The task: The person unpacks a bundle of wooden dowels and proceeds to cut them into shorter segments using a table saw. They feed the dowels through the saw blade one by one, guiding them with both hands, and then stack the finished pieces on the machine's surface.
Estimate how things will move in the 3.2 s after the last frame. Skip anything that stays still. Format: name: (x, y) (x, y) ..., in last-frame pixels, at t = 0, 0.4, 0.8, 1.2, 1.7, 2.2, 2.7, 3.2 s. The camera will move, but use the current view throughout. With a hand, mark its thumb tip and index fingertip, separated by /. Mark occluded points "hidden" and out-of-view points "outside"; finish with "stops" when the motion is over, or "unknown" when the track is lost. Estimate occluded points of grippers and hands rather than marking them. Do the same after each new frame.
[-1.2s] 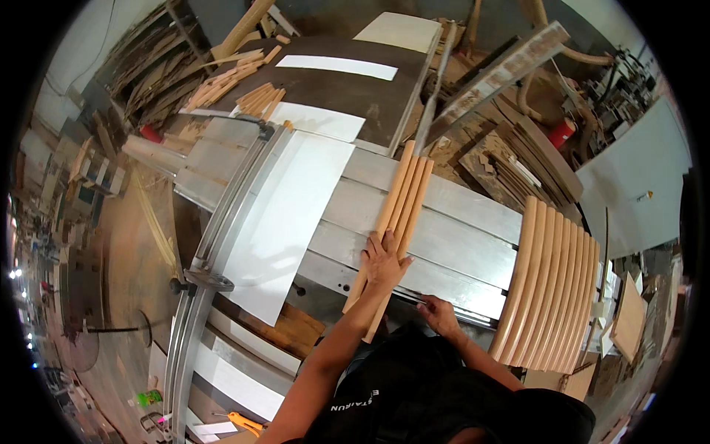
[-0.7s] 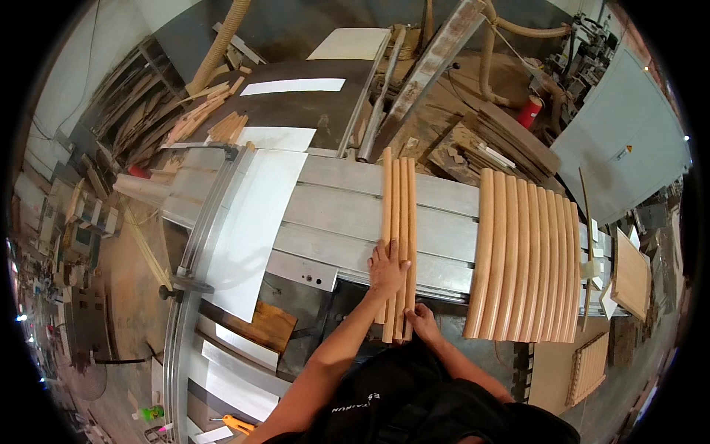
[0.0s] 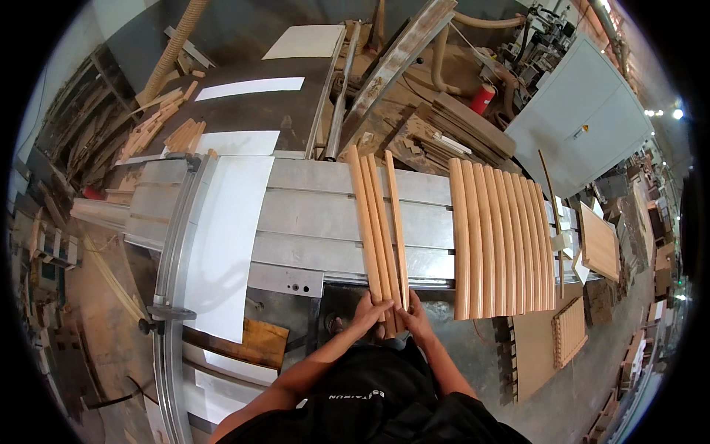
bundle of wooden dowels: (380, 239) (386, 243) (407, 244) (406, 248) (410, 254) (413, 254) (413, 253) (438, 246)
left hand: (392, 300)/(383, 291) (398, 302)/(390, 292) (415, 302)/(410, 292) (409, 304)/(406, 303) (415, 302)/(410, 300) (417, 304)/(410, 305) (394, 260)/(387, 248) (427, 234)/(422, 217)
right hand: (398, 306)/(405, 289) (405, 319)/(412, 301) (424, 319)/(427, 311) (413, 341)/(408, 338) (419, 344)/(413, 345) (417, 344)/(407, 345) (434, 346)/(427, 338) (454, 334)/(438, 317)

